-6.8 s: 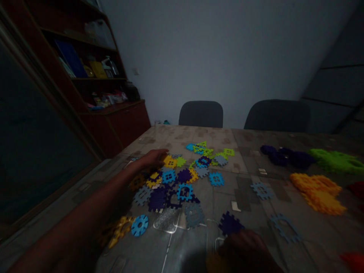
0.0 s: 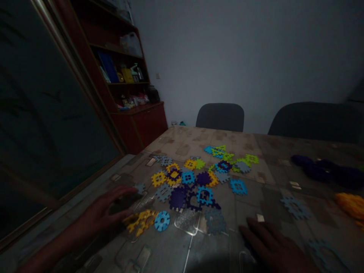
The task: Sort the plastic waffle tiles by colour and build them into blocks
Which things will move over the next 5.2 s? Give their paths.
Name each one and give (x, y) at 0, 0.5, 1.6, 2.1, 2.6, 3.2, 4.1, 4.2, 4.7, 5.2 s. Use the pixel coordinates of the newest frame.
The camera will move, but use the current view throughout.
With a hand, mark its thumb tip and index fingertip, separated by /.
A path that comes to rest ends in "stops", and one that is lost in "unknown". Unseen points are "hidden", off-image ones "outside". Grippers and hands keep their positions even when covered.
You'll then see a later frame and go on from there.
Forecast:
yellow triangular waffle tile: (135, 222) (135, 222) (143, 219) (217, 258) (220, 254) (222, 249) stops
blue square tile with arched opening: (205, 196) (205, 196) (205, 196) (205, 196) (205, 196) (205, 196) (210, 205) (210, 203) (232, 230) outside
blue square window tile: (238, 187) (238, 187) (238, 187) (238, 187) (238, 187) (238, 187) (238, 185) (235, 186) (260, 223) (274, 250)
left hand: (133, 207)/(136, 192) (168, 186)/(173, 180) (141, 226)/(143, 213) (218, 272)/(217, 249) unknown
right hand: (262, 259)/(238, 231) (234, 234)/(223, 215) (255, 244)/(242, 216) (252, 235)/(238, 218) (275, 239)/(256, 216) (276, 234)/(259, 216) (248, 205)/(239, 186) (240, 198)/(234, 181) (259, 222)/(250, 220) (294, 269)/(273, 230)

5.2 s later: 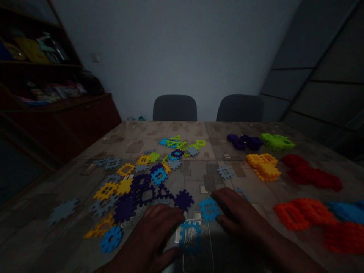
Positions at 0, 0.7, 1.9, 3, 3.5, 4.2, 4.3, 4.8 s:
blue square window tile: (209, 209) (200, 193) stops
blue open-frame waffle tile: (174, 156) (174, 156) (173, 162) (183, 216) (184, 220) (184, 222) stops
left hand: (178, 245)/(186, 221) (149, 190)/(156, 180) (174, 166)/(170, 162) (173, 229)/(182, 194) (174, 227)/(187, 200) (175, 242)/(181, 212) (181, 243)/(181, 216) (180, 238)/(184, 215)
right hand: (221, 215)/(210, 194) (200, 232)/(190, 221) (197, 233)/(185, 221) (199, 214)/(193, 213) (201, 213)/(197, 214) (194, 237)/(185, 217) (196, 233)/(184, 213) (194, 251)/(191, 221)

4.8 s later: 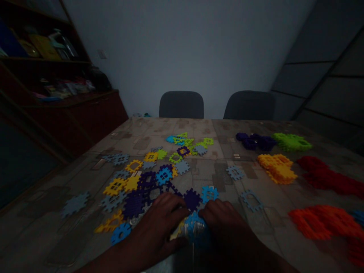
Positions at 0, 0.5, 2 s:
blue square tile with arched opening: (199, 238) (203, 235) (191, 266)
left hand: (189, 238)/(193, 215) (186, 228)/(195, 217) (163, 241)/(176, 241)
right hand: (203, 252)/(200, 221) (210, 220)/(198, 218) (198, 252)/(199, 247)

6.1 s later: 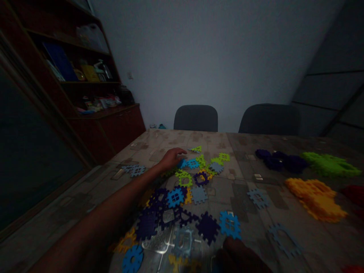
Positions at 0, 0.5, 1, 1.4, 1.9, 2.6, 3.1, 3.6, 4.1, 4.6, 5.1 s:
blue square window tile: (193, 164) (192, 163) (191, 162) (177, 168) (187, 225) (186, 249) (185, 231) (185, 236) (181, 249) stops
lime green triangular waffle tile: (201, 162) (201, 162) (199, 163) (186, 176) (201, 236) (203, 256) (230, 234) (211, 224) stops
left hand: (187, 159)/(186, 155) (188, 164)/(186, 158) (191, 166)/(189, 158) (176, 176)/(177, 163) (183, 236)/(188, 210) (181, 255)/(187, 230) (185, 234)/(182, 218) (179, 235)/(183, 221) (171, 233)/(178, 226) (173, 231)/(183, 226) (172, 239)/(184, 233)

